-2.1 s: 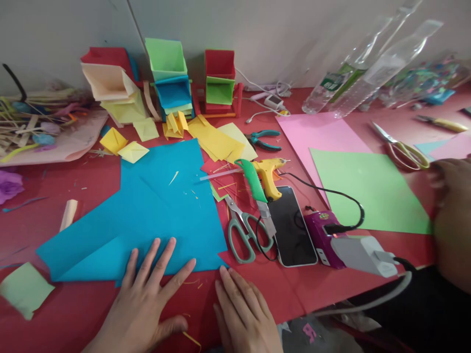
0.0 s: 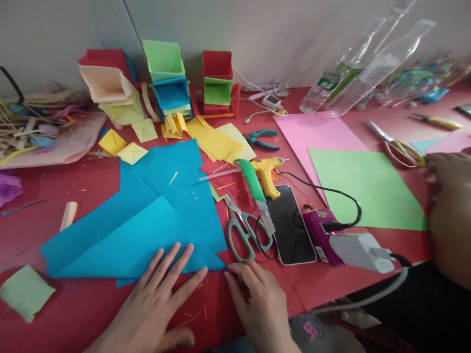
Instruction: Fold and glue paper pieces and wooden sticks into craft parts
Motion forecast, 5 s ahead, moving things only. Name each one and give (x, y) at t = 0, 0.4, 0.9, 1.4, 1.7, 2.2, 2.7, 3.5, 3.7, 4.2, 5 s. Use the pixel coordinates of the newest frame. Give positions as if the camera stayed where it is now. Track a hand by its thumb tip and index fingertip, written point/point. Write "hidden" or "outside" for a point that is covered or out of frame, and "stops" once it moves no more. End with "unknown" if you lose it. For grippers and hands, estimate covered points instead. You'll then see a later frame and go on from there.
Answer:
folded blue paper sheet: (129, 238) (129, 239) (128, 240) (128, 240) (129, 240) (127, 240) (129, 234) (131, 227) (136, 230) (144, 240) (141, 243)
left hand: (193, 335)/(206, 272) (195, 330)/(206, 272) (195, 326)/(206, 272) (198, 329)/(207, 270) (197, 329)/(207, 271) (200, 329)/(207, 269) (173, 263)/(177, 232) (161, 262)/(165, 231) (147, 263)/(148, 232) (89, 266)/(94, 237) (171, 294)/(169, 248)
right hand: (234, 271)/(230, 270) (231, 267)/(229, 272) (230, 265)/(230, 274) (224, 293)/(213, 272) (234, 289)/(222, 269) (216, 297)/(203, 272) (213, 284)/(202, 261) (202, 291)/(190, 274) (213, 292)/(198, 277) (214, 300)/(201, 277) (221, 285)/(219, 289)

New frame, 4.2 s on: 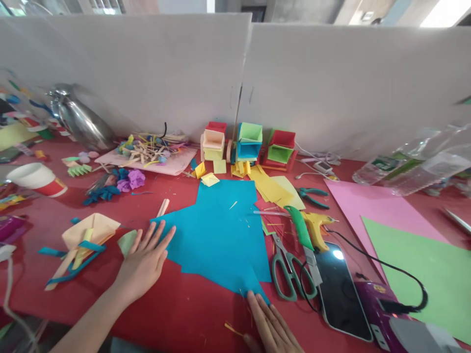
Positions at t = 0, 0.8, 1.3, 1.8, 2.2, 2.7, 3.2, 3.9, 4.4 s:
folded blue paper sheet: (205, 245) (205, 246) (237, 246) (231, 226) (224, 221) (229, 225) (231, 237) (238, 255) (219, 267)
left hand: (162, 249)/(173, 229) (214, 302)/(222, 259) (210, 230)/(242, 228) (201, 201)/(211, 201) (205, 205)/(208, 201) (201, 205)/(208, 200) (214, 217)/(210, 195) (208, 232)/(207, 230) (177, 269)/(176, 272)
right hand: (251, 328)/(246, 296) (267, 308)/(259, 315) (264, 244)/(255, 220) (258, 233)/(246, 232) (258, 217)/(261, 204) (258, 220)/(248, 219) (255, 219)/(249, 223) (269, 228)/(254, 215) unknown

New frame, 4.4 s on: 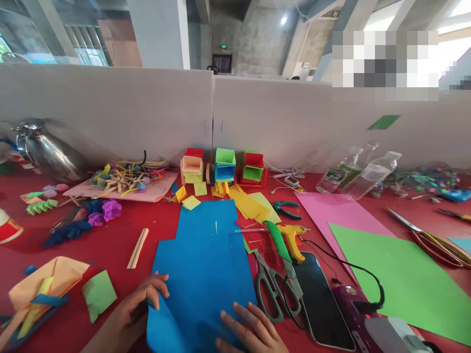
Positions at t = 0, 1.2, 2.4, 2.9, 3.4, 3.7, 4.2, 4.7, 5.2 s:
folded blue paper sheet: (202, 296) (204, 278) (205, 287) (202, 288) (204, 289) (205, 289) (200, 293) stops
left hand: (156, 306)/(155, 311) (206, 315)/(218, 285) (168, 311)/(172, 313) (190, 326)/(205, 301) (207, 340)/(215, 307) (207, 340)/(215, 307) (207, 345)/(215, 311) (208, 348)/(215, 310) (207, 351)/(214, 311)

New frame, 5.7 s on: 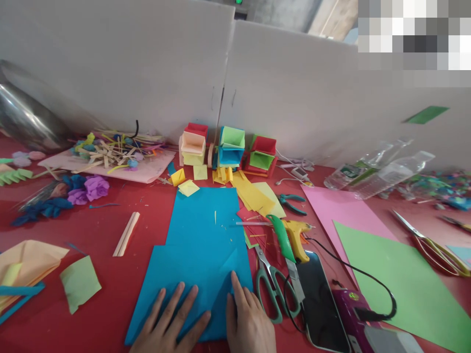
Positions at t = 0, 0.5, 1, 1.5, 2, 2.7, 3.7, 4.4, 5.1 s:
folded blue paper sheet: (194, 288) (200, 284) (194, 287) (192, 289) (193, 291) (193, 289) (191, 288) (193, 288) (191, 299)
left hand: (201, 352)/(213, 311) (199, 337)/(215, 309) (198, 344)/(214, 311) (193, 352)/(210, 313) outside/(209, 314) outside/(199, 301) outside/(206, 307) outside/(156, 340) outside
right hand: (230, 295)/(232, 271) (230, 296)/(232, 271) (230, 302)/(229, 277) outside/(215, 338) outside/(199, 346) outside/(210, 334) (212, 280)/(219, 251) (211, 279)/(219, 249) outside/(215, 333)

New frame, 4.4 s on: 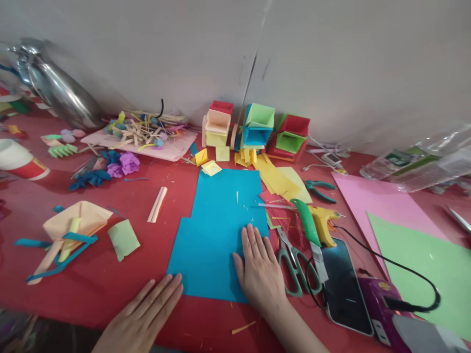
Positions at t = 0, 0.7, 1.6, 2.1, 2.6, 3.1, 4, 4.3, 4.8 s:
folded blue paper sheet: (219, 257) (218, 265) (219, 278) (224, 272) (219, 263) (215, 260) (219, 255) (213, 256) (215, 259)
green utility knife: (313, 237) (313, 237) (311, 229) (289, 329) (312, 316) (310, 329) (299, 337) (300, 346) (299, 352)
left hand: (175, 338)/(189, 292) outside/(178, 305) (256, 293)/(251, 250) (285, 267)/(273, 285) (250, 259)/(246, 234) (230, 248)/(230, 232) (233, 255)/(246, 226) (221, 286)/(241, 247) unknown
right hand: (234, 253)/(242, 228) (239, 343)/(239, 297) (311, 229)/(318, 219) (291, 337)/(285, 299) (307, 339)/(311, 299) (309, 345)/(306, 306) outside/(297, 317) outside/(299, 330) outside/(300, 335)

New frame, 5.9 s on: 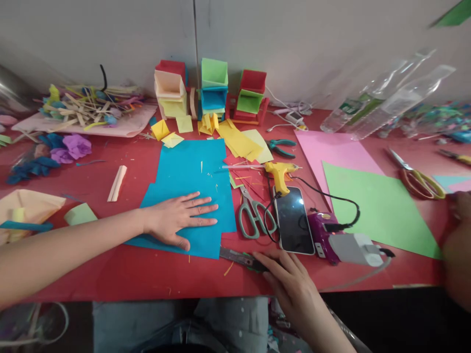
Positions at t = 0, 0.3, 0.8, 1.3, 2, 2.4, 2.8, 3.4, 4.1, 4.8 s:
folded blue paper sheet: (178, 220) (180, 220) (181, 220) hidden hidden (177, 235) (177, 234) (177, 235) (177, 239) (178, 254)
green utility knife: (256, 264) (258, 261) (258, 261) (258, 262) (256, 291) (256, 297) (257, 300) (256, 292) (255, 300) (256, 317)
right hand: (269, 271)/(254, 254) (274, 269)/(258, 252) (280, 268)/(258, 252) (281, 271)/(259, 254) (272, 308)/(257, 281) (272, 315)/(256, 289) (273, 322)/(257, 293) (273, 306)/(253, 282) (268, 307)/(250, 285) (264, 332)/(250, 301)

